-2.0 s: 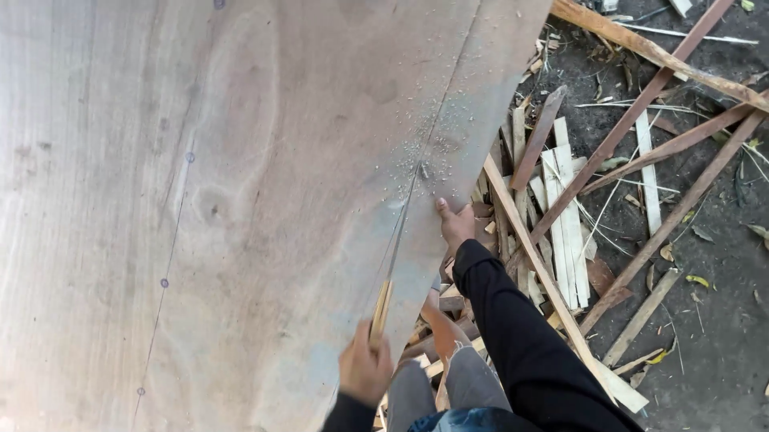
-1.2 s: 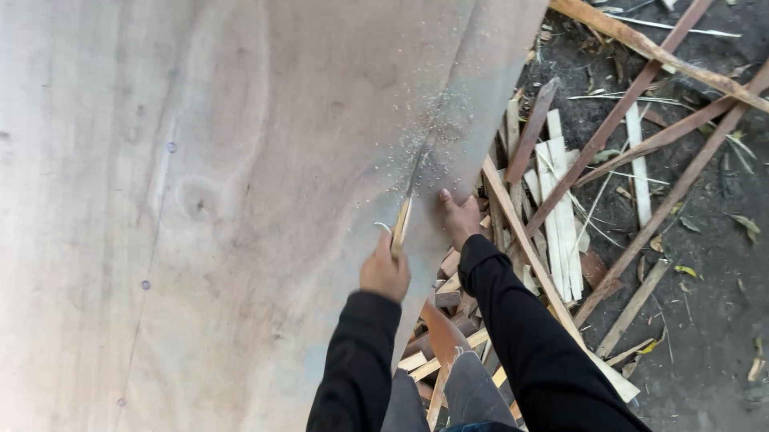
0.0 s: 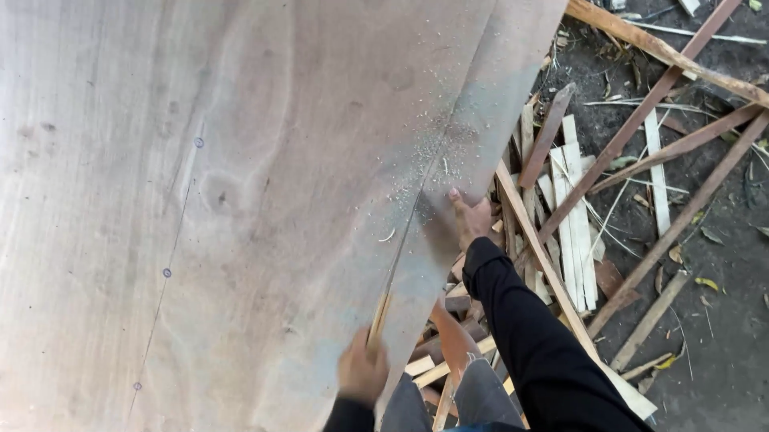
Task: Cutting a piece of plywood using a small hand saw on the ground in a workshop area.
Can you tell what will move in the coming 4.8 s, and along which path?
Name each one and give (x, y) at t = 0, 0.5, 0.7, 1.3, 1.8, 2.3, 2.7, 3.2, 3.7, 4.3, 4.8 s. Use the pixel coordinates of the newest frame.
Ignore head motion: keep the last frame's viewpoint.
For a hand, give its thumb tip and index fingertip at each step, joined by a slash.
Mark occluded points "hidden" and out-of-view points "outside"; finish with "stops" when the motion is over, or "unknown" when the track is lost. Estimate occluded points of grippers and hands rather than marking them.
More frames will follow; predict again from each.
small hand saw with wooden handle: (388, 292) (392, 285) (405, 252) (396, 272) (374, 341) (358, 376) (374, 333) (366, 352) (358, 374) (349, 373) (370, 295)
left hand: (379, 342)/(376, 330) (385, 339)/(379, 321) (396, 299)/(395, 287) (386, 315)/(385, 307) (367, 409)/(358, 381) outside/(344, 425) (364, 393)/(362, 371) (357, 413)/(356, 395) outside/(348, 419) (339, 431)/(333, 409) (366, 326)/(365, 318)
right hand: (454, 189)/(469, 190) (454, 195)/(467, 197) (455, 192)/(469, 198) (457, 189)/(477, 192) (427, 244)/(440, 249) (428, 246)/(447, 254) (427, 246)/(461, 252) (431, 245)/(451, 251) (428, 247)/(449, 254) (421, 249)/(457, 256) (368, 327)/(396, 316)

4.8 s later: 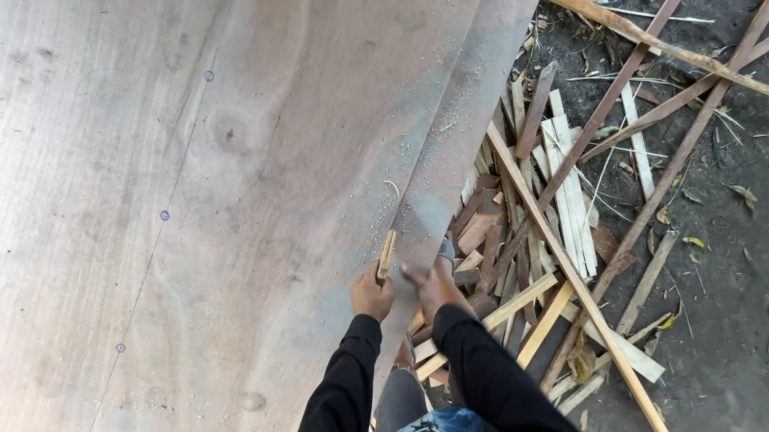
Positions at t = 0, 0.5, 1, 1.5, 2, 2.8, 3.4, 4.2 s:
small hand saw with wooden handle: (388, 246) (394, 235) (400, 231) (372, 313) (370, 313) (365, 352) (358, 361) (385, 313)
left hand: (386, 278)/(384, 271) (391, 274)/(389, 265) (403, 268)/(395, 256) (366, 369)/(359, 352) (359, 368)/(360, 361) (357, 415)/(354, 402) (350, 422)/(345, 413) (379, 357)/(376, 349)
right hand: (397, 261)/(420, 259) (412, 261)/(419, 268) (403, 258)/(415, 261) (405, 260)/(439, 271) (406, 262)/(427, 271) (412, 264)/(425, 281) (411, 264)/(428, 266) (428, 251)/(447, 256)

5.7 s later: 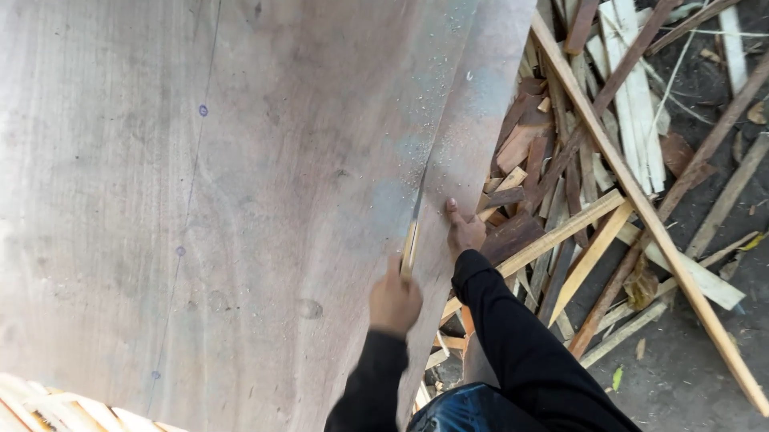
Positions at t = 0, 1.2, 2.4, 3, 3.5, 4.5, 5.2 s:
small hand saw with wooden handle: (413, 228) (394, 293) (408, 242) (399, 248) (398, 253) (401, 268) (372, 370)
left hand: (408, 280)/(408, 266) (388, 353)/(385, 337) (406, 284)/(403, 274) (404, 295)/(399, 279) (390, 292)/(390, 282) (399, 313)/(395, 297) outside/(363, 423)
right hand: (451, 200)/(455, 215) (450, 197)/(462, 210) (457, 192)/(468, 206) (418, 255)/(428, 262) (429, 255)/(434, 265) (435, 248)/(446, 257) (441, 250)/(447, 257)

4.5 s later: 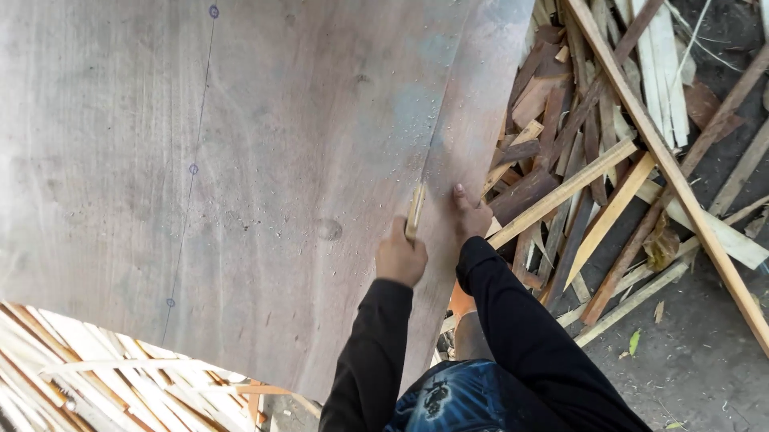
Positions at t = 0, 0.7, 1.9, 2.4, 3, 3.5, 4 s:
small hand saw with wooden handle: (418, 199) (389, 302) (416, 215) (408, 235) (393, 307) (393, 306) (383, 349)
left hand: (416, 244)/(411, 230) (381, 363)/(381, 353) (411, 256)/(409, 240) (406, 278)/(401, 263) (387, 369)/(382, 344) (384, 352)/(385, 344) (376, 410)/(375, 399)
right hand: (452, 183)/(463, 197) (458, 187)/(464, 199) (469, 186)/(471, 214) (466, 186)/(467, 200) (469, 188)/(477, 218) (457, 200)/(469, 211) (432, 258)/(445, 268)

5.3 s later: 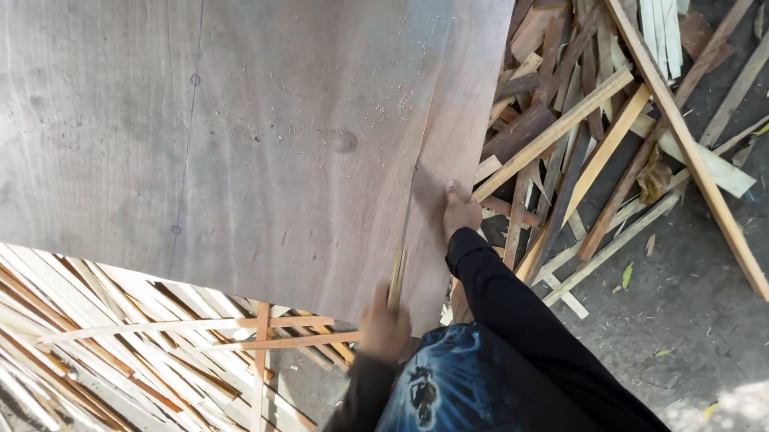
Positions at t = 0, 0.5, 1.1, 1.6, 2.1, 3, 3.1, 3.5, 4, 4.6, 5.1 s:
small hand saw with wooden handle: (400, 254) (394, 279) (388, 299) (405, 252) (401, 257) (399, 291) (405, 257) (399, 296) (402, 287) (412, 269) (408, 275)
left hand: (398, 308)/(395, 288) (396, 334)/(388, 320) (390, 353)/(381, 341) (404, 290)/(402, 281) (398, 296)/(395, 275) (399, 347)/(398, 338) (407, 290)/(401, 279) (402, 345)/(393, 337) (407, 333)/(399, 321) (410, 310)/(406, 291) (410, 315)/(403, 301)
right hand: (450, 180)/(460, 194) (447, 182)/(459, 194) (447, 184)/(457, 196) (422, 225)/(434, 230) (434, 233)/(446, 239) (441, 228)/(462, 238) (435, 228)/(454, 236) (440, 223)/(461, 235) (441, 225)/(458, 233) (449, 226)/(466, 235) (443, 228)/(460, 240)

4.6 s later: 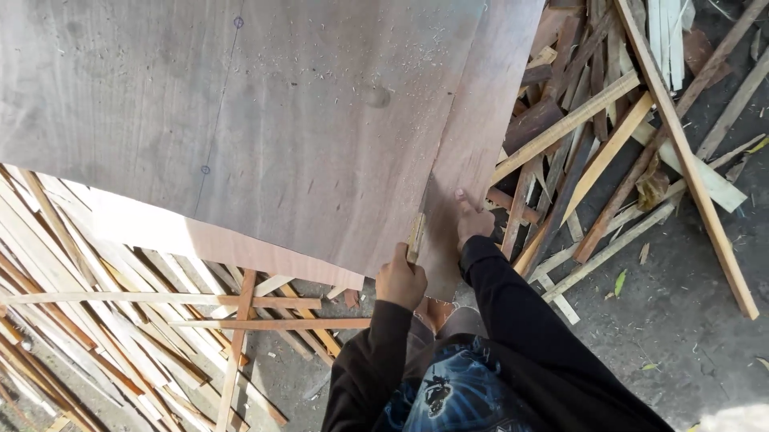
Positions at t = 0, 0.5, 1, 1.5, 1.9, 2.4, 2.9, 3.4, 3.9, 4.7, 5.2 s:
small hand saw with wooden handle: (417, 230) (412, 237) (407, 247) (406, 284) (413, 254) (411, 265) (406, 283) (407, 279) (401, 313) (391, 329) (397, 321)
left hand: (411, 272)/(408, 254) (410, 278)/(404, 265) (407, 278)/(405, 271) (404, 337)/(403, 329) (407, 292)/(406, 277) (410, 301)/(405, 285) (405, 323)/(402, 311) (409, 309)/(405, 302) (394, 367)/(397, 351) (383, 378)/(387, 364) (394, 362)/(393, 347)
right hand: (458, 189)/(472, 207) (451, 193)/(465, 211) (462, 193)/(470, 207) (447, 225)/(460, 239) (447, 228)/(454, 244) (449, 227)/(458, 237) (445, 228)/(456, 237) (453, 226)/(460, 235) (443, 246)/(449, 254) (444, 248)/(447, 253) (443, 242)/(457, 248)

